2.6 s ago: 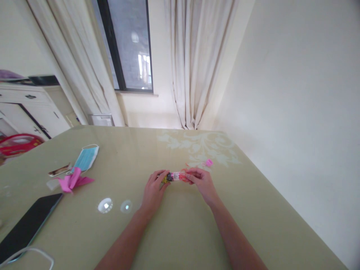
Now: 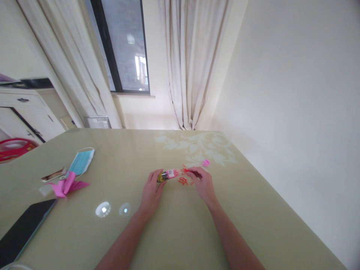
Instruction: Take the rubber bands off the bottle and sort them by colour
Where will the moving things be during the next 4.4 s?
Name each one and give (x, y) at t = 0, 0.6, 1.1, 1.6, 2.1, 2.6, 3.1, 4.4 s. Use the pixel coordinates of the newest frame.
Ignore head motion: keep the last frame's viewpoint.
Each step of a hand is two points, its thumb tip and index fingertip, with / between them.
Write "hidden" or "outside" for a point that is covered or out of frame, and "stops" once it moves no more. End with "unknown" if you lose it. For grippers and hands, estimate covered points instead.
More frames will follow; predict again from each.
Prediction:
small clear bottle with colourful label: (168, 175) (171, 177) (173, 178) (170, 177) (173, 178) (175, 178) (172, 177) (167, 173)
right hand: (188, 172)/(186, 171) (184, 176)/(178, 176) (182, 177)/(185, 172) (184, 174)/(182, 172) (184, 174)/(186, 171) (184, 174)/(186, 177) (187, 174)/(178, 176) (189, 173)/(186, 173)

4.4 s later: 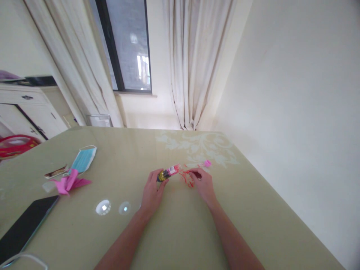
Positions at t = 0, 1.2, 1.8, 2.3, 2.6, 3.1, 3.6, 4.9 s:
small clear bottle with colourful label: (168, 173) (174, 178) (173, 177) (173, 178) (172, 177) (176, 179) (178, 184) (159, 168)
left hand: (165, 178)/(164, 171) (167, 183)/(169, 174) (167, 183)/(168, 173) (168, 182)/(168, 173) (168, 182)/(168, 173) (171, 184)/(171, 175) (175, 189)/(175, 179) (160, 171)/(156, 166)
right hand: (190, 173)/(187, 173) (187, 174)/(184, 176) (186, 175)/(182, 174) (187, 175)/(189, 174) (187, 173)/(185, 172) (187, 178)/(189, 179) (187, 184)/(190, 182) (183, 178)/(180, 176)

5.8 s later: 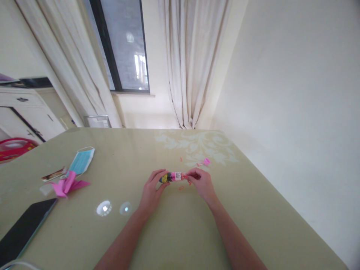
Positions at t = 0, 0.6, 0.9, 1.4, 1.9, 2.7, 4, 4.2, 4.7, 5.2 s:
small clear bottle with colourful label: (173, 177) (175, 179) (177, 181) (174, 178) (176, 181) (166, 171) (163, 170) stops
bunch of red and orange rubber bands: (186, 177) (186, 178) (186, 178) (186, 177) (186, 181) (175, 164) (172, 162) stops
left hand: (167, 181)/(168, 172) (169, 183)/(170, 174) (171, 185)/(172, 176) (170, 182)/(169, 172) (172, 186)/(172, 176) (167, 176)/(164, 170) (165, 174)/(162, 168) stops
right hand: (186, 176)/(187, 176) (185, 177)/(192, 173) (186, 178)/(190, 176) (188, 173)/(188, 175) (186, 180)/(187, 181) (196, 171)/(193, 167) (190, 190)/(187, 184) (192, 187)/(190, 186) (183, 188)/(181, 188) (177, 179)/(175, 181)

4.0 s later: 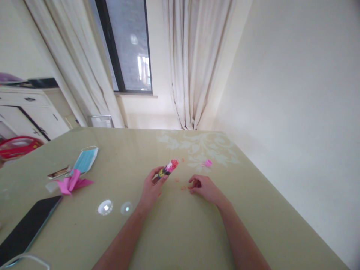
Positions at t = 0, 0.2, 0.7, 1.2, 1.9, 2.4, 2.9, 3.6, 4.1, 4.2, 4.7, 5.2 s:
small clear bottle with colourful label: (165, 170) (165, 170) (166, 170) (164, 169) (160, 166) (165, 168) (166, 173) (175, 181) stops
bunch of red and orange rubber bands: (174, 163) (174, 163) (175, 163) (173, 161) (168, 158) (175, 162) (176, 170) (187, 180) (185, 177) (186, 179) stops
left hand: (167, 175)/(164, 169) (167, 175)/(164, 169) (167, 175)/(164, 168) (166, 173)/(162, 167) (161, 170)/(157, 164) (166, 173)/(161, 166) (165, 177)/(163, 169) (171, 186)/(172, 177) (171, 184)/(170, 175) (171, 184)/(170, 175) (172, 185)/(170, 175) (174, 187)/(172, 176)
right hand: (191, 191)/(189, 185) (193, 188)/(192, 187) (184, 189)/(183, 188) (179, 180)/(177, 181) (167, 185)/(165, 187) (182, 160)/(180, 162) (187, 170)/(184, 169) (186, 179)/(190, 181) (189, 178)/(186, 178) (189, 180)/(185, 178) (188, 181)/(191, 177) (186, 180)/(193, 180)

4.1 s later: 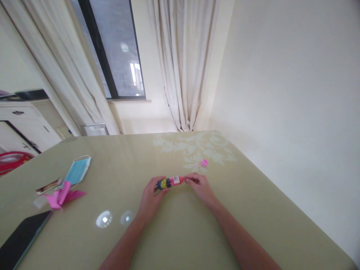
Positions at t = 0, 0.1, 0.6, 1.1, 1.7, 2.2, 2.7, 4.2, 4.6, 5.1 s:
right hand: (185, 180)/(182, 180) (185, 182)/(182, 180) (184, 183)/(188, 179) (182, 182)/(190, 181) (184, 181)/(189, 180) (188, 177)/(188, 175) (186, 179)/(188, 176) (186, 182)/(180, 177) (188, 176)/(184, 174) (184, 184)/(179, 180)

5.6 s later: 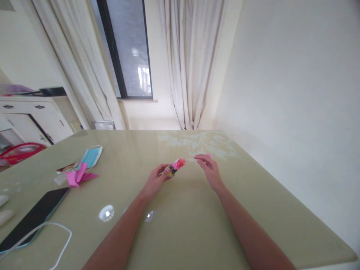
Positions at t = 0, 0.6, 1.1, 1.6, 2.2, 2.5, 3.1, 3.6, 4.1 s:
pink bottle cap: (208, 156) (202, 159) (189, 162) (188, 167) (188, 166) (188, 166) (189, 166) (190, 162) (189, 157)
left hand: (171, 168)/(172, 166) (177, 173)/(173, 166) (175, 175)/(174, 166) (169, 172)/(173, 164) (170, 173)/(172, 164) (171, 173)/(173, 164) (172, 174)/(175, 165) (177, 175)/(175, 165) (177, 177)/(176, 166)
right hand: (199, 161)/(195, 158) (201, 160)/(198, 155) (187, 165)/(186, 158) (186, 167)/(185, 165) (188, 167)/(186, 165) (191, 164)/(187, 164) (187, 168)/(187, 170) (189, 164)/(188, 165) (184, 165)/(189, 158)

